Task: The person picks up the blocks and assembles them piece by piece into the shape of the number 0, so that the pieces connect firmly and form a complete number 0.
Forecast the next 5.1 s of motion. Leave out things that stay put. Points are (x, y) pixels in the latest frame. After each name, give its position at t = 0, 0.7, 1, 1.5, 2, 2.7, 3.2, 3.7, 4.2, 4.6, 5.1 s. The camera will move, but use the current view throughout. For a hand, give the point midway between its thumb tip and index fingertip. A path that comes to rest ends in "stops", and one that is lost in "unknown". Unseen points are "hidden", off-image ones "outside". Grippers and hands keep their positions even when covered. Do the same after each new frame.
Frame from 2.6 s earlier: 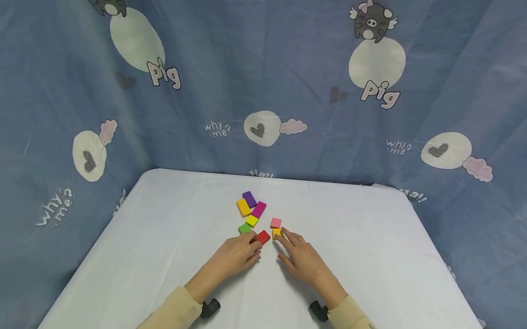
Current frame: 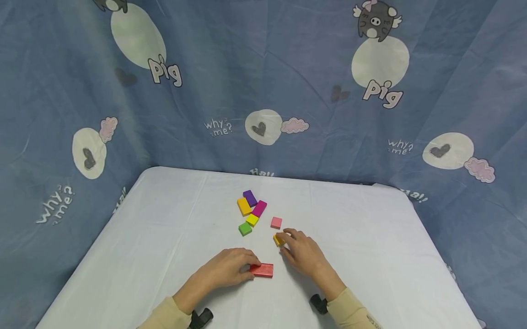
orange square block: (279, 239) (278, 242) (277, 244) (277, 245) (276, 247) (275, 252) (275, 253) (274, 255) (272, 257) stops
right hand: (271, 243) (272, 243) (271, 243) (270, 245) (269, 246) (269, 250) (268, 252) (266, 254) stops

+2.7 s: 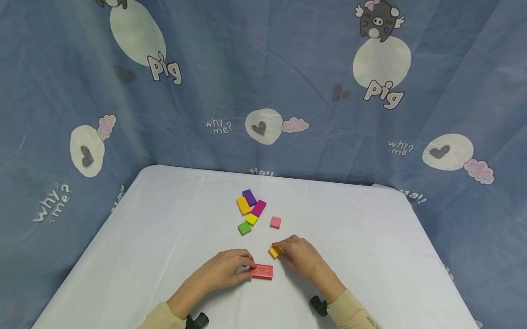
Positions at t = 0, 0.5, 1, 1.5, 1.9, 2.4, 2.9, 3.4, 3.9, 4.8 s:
left hand: (246, 272) (246, 272) (246, 272) (246, 271) (246, 272) (246, 272) (246, 272) (238, 260) (234, 246) (238, 244)
right hand: (268, 250) (268, 252) (266, 254) (265, 256) (264, 256) (264, 257) (264, 257) (265, 270) (262, 280) (263, 283)

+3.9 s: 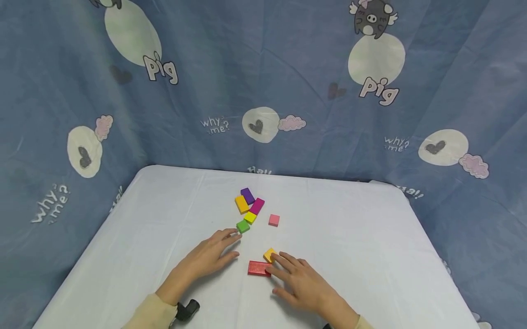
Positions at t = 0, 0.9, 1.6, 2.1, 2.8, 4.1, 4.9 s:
green square block: (243, 226) (243, 227) (244, 229) (245, 231) (246, 235) (245, 242) (244, 247)

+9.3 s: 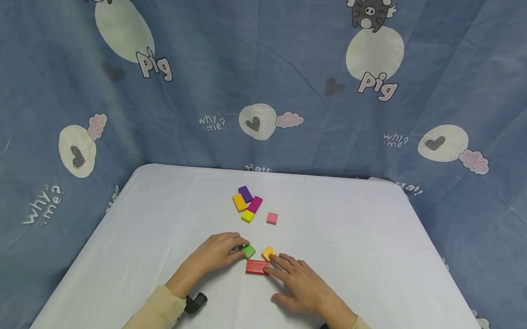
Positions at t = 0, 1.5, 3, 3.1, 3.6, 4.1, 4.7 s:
left hand: (240, 250) (240, 251) (233, 228) (232, 224) (231, 217) stops

